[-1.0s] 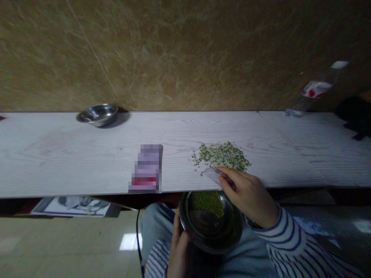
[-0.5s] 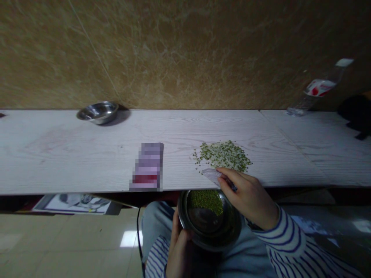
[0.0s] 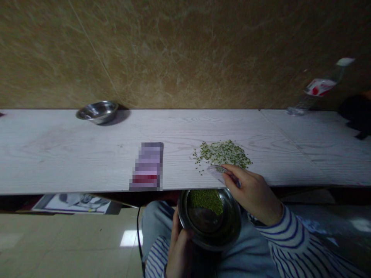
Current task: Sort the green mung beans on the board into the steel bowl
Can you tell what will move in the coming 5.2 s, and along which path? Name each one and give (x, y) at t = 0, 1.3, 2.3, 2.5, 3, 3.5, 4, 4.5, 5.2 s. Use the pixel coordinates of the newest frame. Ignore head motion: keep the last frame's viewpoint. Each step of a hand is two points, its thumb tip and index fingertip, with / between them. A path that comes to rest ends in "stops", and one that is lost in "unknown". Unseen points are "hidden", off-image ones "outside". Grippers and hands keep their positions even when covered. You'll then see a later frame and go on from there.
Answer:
clear plastic scraper: (217, 172) (213, 168) (216, 164) (211, 162) (207, 167) (212, 170) (222, 176) (223, 181) (207, 173)
right hand: (226, 175)/(220, 167) (221, 170)/(215, 163) (225, 165)/(218, 158) (218, 164)/(211, 157) (216, 168)/(210, 162) (221, 171)/(214, 165) (233, 178)/(226, 172) (234, 184)/(227, 177) (217, 176)/(209, 169)

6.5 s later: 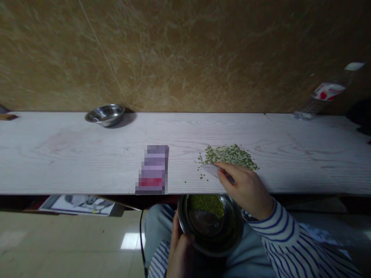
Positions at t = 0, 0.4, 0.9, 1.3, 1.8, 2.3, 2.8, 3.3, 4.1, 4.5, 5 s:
steel bowl with mung beans: (210, 224) (210, 224) (209, 224) (209, 224) (209, 224) (207, 223) (208, 223) (208, 224) (204, 221) (199, 221) (199, 222)
clear plastic scraper: (212, 170) (213, 168) (214, 166) (208, 167) (213, 166) (208, 167) (209, 170) (212, 166) (203, 171) (196, 177) (192, 187)
left hand: (190, 231)/(182, 203) (189, 232)/(182, 203) (189, 232)/(181, 203) (189, 232)/(182, 203) (189, 232)/(182, 204) (188, 231)/(180, 202) (188, 232)/(180, 203) (189, 231)/(180, 202) (185, 231)/(177, 202) (180, 233)/(171, 203) (180, 235)/(171, 205)
right hand: (221, 171)/(214, 165) (221, 170)/(214, 163) (222, 169)/(216, 161) (215, 168)/(208, 162) (221, 168)/(215, 160) (217, 168)/(210, 162) (218, 171)/(210, 165) (220, 168)/(212, 162) (211, 171)/(203, 167) (204, 178)/(197, 176) (203, 187)/(195, 189)

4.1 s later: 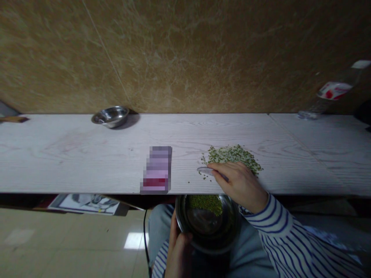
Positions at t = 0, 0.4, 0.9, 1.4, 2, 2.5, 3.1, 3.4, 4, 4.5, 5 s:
steel bowl with mung beans: (208, 222) (202, 221) (203, 223) (213, 224) (213, 221) (210, 220) (211, 219) (214, 219) (233, 223) (236, 223) (241, 220)
clear plastic scraper: (206, 171) (199, 177) (195, 187) (209, 179) (213, 175) (211, 175) (203, 187) (241, 171) (233, 179) (230, 159) (258, 145)
left hand: (189, 231)/(180, 203) (184, 233)/(175, 203) (184, 234)/(174, 205) (195, 234)/(182, 204) (195, 232)/(184, 203) (194, 230)/(181, 202) (194, 229)/(182, 200) (196, 228)/(186, 200) (213, 227)/(203, 200) (215, 226)/(208, 201) unknown
right hand: (215, 172)/(206, 168) (208, 179)/(200, 176) (206, 187)/(199, 190) (219, 183)/(210, 178) (222, 177)/(214, 170) (218, 176)/(212, 168) (212, 187)/(202, 181) (249, 173)/(240, 165) (243, 178)/(232, 172) (239, 159)/(229, 155) (268, 148)/(259, 140)

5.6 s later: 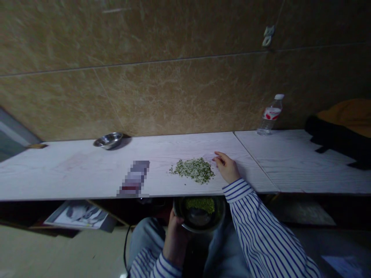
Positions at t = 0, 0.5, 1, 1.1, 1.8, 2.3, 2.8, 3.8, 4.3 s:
steel bowl with mung beans: (200, 213) (201, 212) (189, 218) (185, 218) (194, 216) stops
clear plastic scraper: (210, 158) (211, 161) (213, 157) (212, 157) (205, 166) (198, 170) (193, 174) (206, 186) (202, 178)
left hand: (184, 216)/(181, 201) (185, 211)/(185, 198) (169, 215)/(172, 204) (167, 216)/(169, 204) (175, 212)/(175, 199) stops
right hand: (215, 158)/(213, 153) (216, 161)/(215, 155) (217, 162)/(219, 152) (216, 162)/(218, 152) (210, 169)/(208, 163) (204, 173)/(200, 167) (199, 177)/(194, 171) (211, 188)/(206, 181) (209, 179)/(204, 174)

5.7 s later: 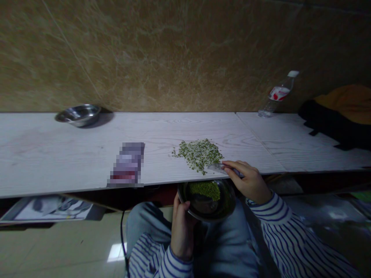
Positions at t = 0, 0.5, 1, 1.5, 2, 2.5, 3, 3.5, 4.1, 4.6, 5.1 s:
clear plastic scraper: (217, 168) (216, 171) (210, 169) (212, 160) (215, 165) (227, 168) (220, 174) (212, 172) (205, 170) (207, 173) (203, 170)
right hand: (227, 169)/(221, 164) (227, 173)/(221, 167) (219, 170)/(213, 165) (221, 161)/(215, 157) (226, 168)/(220, 164) (237, 173)/(231, 167) (232, 179)/(224, 173) (223, 177)/(215, 171) (216, 174)/(208, 168) (217, 175)/(210, 170) (213, 173)/(206, 168)

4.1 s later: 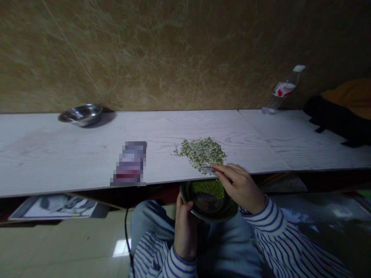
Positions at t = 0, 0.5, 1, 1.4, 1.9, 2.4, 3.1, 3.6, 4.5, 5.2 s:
clear plastic scraper: (208, 168) (210, 171) (206, 169) (209, 173) (205, 159) (208, 155) (206, 166) (213, 172) (208, 173) (206, 174)
right hand: (219, 172)/(210, 167) (220, 174)/(213, 169) (216, 172)/(208, 167) (219, 176)/(212, 170) (214, 160)/(207, 155) (218, 158)/(211, 153) (218, 168)/(210, 163) (226, 174)/(217, 169) (221, 175)/(213, 170) (219, 175)/(212, 169)

